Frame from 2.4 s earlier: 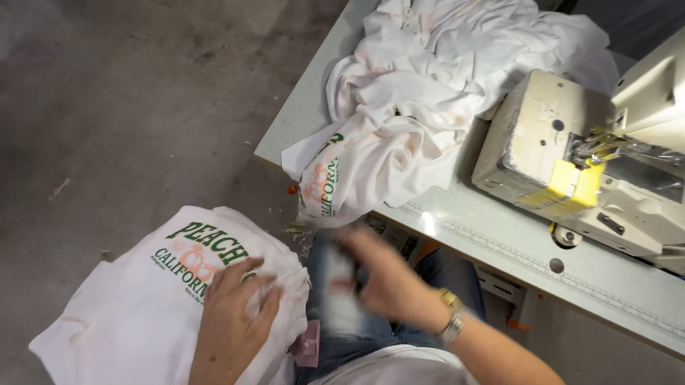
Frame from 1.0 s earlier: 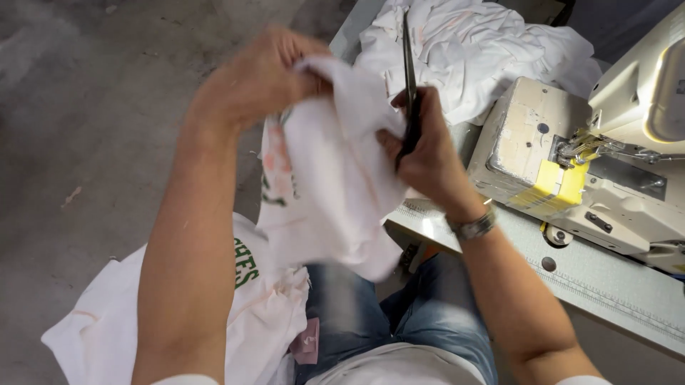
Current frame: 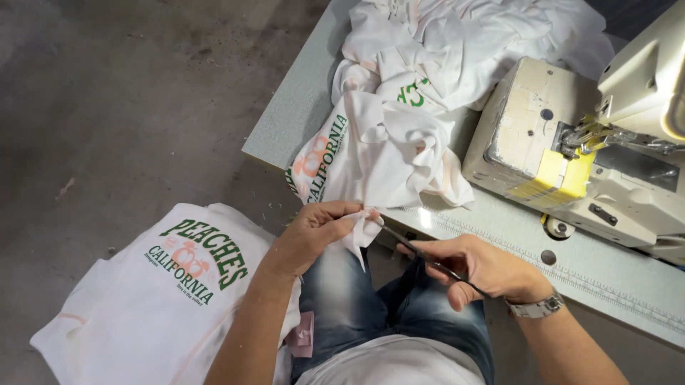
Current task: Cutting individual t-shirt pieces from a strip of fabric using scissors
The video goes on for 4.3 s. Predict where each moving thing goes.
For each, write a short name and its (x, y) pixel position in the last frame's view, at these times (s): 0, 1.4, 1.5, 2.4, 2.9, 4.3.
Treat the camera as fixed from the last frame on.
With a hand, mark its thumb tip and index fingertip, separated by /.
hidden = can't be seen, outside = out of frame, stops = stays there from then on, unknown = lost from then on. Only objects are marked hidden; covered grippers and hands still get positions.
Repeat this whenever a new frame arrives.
metal scissors with black handles: (433, 262) (318, 90) (292, 181) (299, 333) (273, 314) (266, 330)
white printed t-shirt piece: (369, 166) (81, 209) (77, 297) (145, 329) (159, 305) (152, 319)
white printed t-shirt piece: hidden hidden (362, 152) (341, 205) stops
left hand: (355, 221)/(372, 222) outside outside (248, 301)/(246, 300) (245, 310)/(245, 309) (244, 326)/(247, 330)
right hand: (443, 304)/(401, 245) (288, 137)/(284, 112) (267, 210)/(258, 186) (302, 377)/(275, 321) (276, 369)/(250, 300) outside/(258, 327)

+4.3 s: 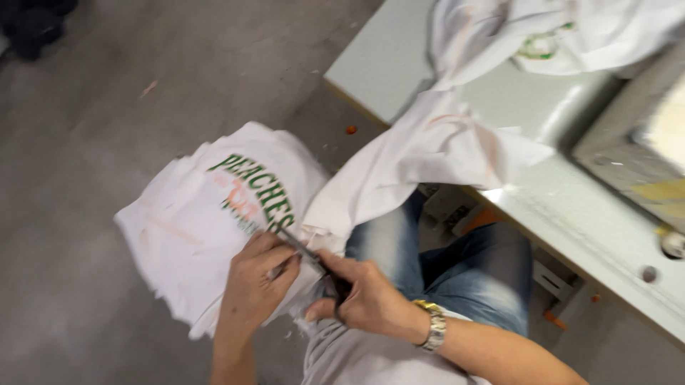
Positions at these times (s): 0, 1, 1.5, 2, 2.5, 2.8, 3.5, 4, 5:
metal scissors with black handles: (316, 264) (438, 236) (387, 261) (395, 88) (307, 189) (335, 219) (347, 229) (339, 231) outside
white printed t-shirt piece: (417, 160) (370, 201) (351, 211) (261, 173) (118, 217) (231, 238) (226, 235) (213, 235) (198, 247)
white printed t-shirt piece: (476, 37) (476, 37) (476, 37) (423, 41) (360, 46) (351, 97) (339, 96) (344, 105) (3, 123)
left hand: (294, 254)/(296, 259) (368, 201)/(373, 193) (307, 173)/(361, 192) (60, 139)/(76, 129) outside (184, 263)/(171, 250) (314, 217)/(288, 242) (330, 194)/(328, 207) outside/(5, 346)
right hand: (306, 316)/(307, 259) (438, 295)/(421, 212) (429, 324)/(352, 244) (415, 127)/(394, 108) (312, 197)/(291, 176) (335, 238)/(319, 209) (379, 242)/(349, 247) (354, 279)/(318, 249) (343, 60)/(349, 42)

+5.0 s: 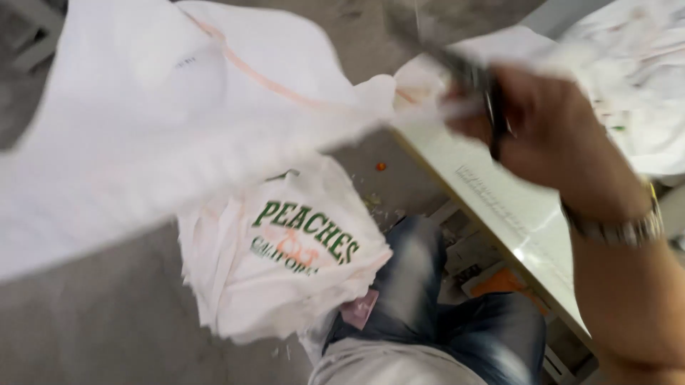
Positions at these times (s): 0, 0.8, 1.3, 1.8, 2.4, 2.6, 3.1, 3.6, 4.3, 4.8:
metal scissors with black handles: (466, 75) (508, 175) (640, 154) (456, 160) (419, 172) (431, 276) (374, 263) (379, 273) (581, 122) (619, 55)
white printed t-shirt piece: (193, 118) (308, 269) (381, 238) (184, 319) (270, 241) (268, 241) (274, 236) (280, 224) (276, 242) (276, 242)
white printed t-shirt piece: hidden (449, 212) (438, 232) (428, 249) (437, 195) (444, 200) (444, 200) (444, 200) (475, 187) (375, 147)
left hand: (71, 304)/(74, 301) (227, 291)/(240, 278) (290, 294)/(285, 255) (113, 206)/(108, 198) (366, 239)/(364, 238) (354, 240)/(354, 237) (348, 249)/(341, 256) (337, 261)/(342, 264) (432, 200)/(429, 186) (242, 103)/(245, 104)
right hand: (453, 124)/(464, 112) (463, 206)/(475, 197) (612, 138)/(613, 145) (451, 196)/(444, 181) (411, 207)/(429, 185) (407, 294)/(408, 256) (370, 296)/(348, 257) (370, 301)/(351, 264) (556, 152)/(557, 139) (551, 88)/(562, 96)

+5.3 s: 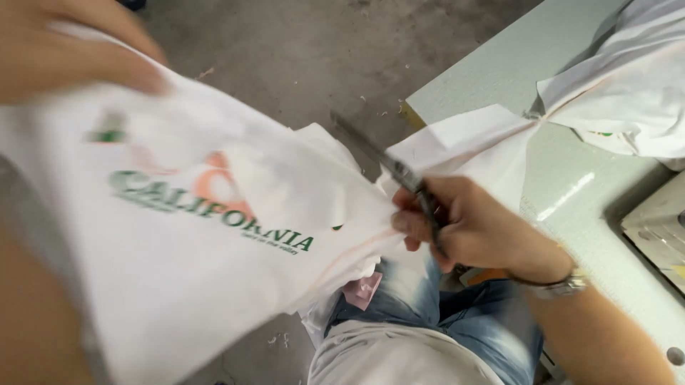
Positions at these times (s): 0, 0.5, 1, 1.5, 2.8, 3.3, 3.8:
metal scissors with black handles: (401, 176) (411, 178) (420, 245) (473, 227) (530, 169) hidden hidden
white printed t-shirt piece: (203, 219) (289, 207) (280, 205) (277, 212) stops
white printed t-shirt piece: (466, 150) (475, 154) (483, 159) (483, 159) (480, 185) (434, 235) (380, 123)
left hand: (165, 78)/(171, 70) (394, 217)/(386, 213) (379, 217)/(379, 214) (372, 247)/(380, 224) (484, 174)/(490, 173) (449, 224)/(474, 211) (220, 179)/(240, 167)
right hand: (396, 220)/(401, 219) (403, 207)/(403, 200) (446, 260)/(385, 243) (448, 239)/(464, 196) (525, 189)/(497, 158) (448, 109)/(441, 112) outside

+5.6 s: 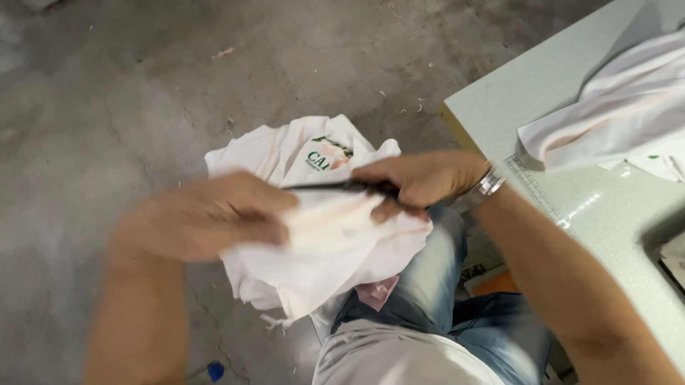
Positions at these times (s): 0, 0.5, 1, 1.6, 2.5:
metal scissors with black handles: (353, 187) (372, 65) (382, 213) (607, 163) (646, 200)
white printed t-shirt piece: (326, 246) (201, 138) (294, 201) (387, 185) (387, 185)
white printed t-shirt piece: (605, 118) (605, 118) (605, 118) (634, 118) (626, 157)
left hand: (290, 241)/(246, 240) (49, 189)/(80, 200) (246, 246)/(226, 216) (463, 152)/(462, 139) (632, 168)/(618, 131)
right hand: (369, 222)/(342, 198) (413, 93)/(380, 53) (387, 230)/(378, 202) (590, 193)/(619, 153) (615, 196)/(620, 190)

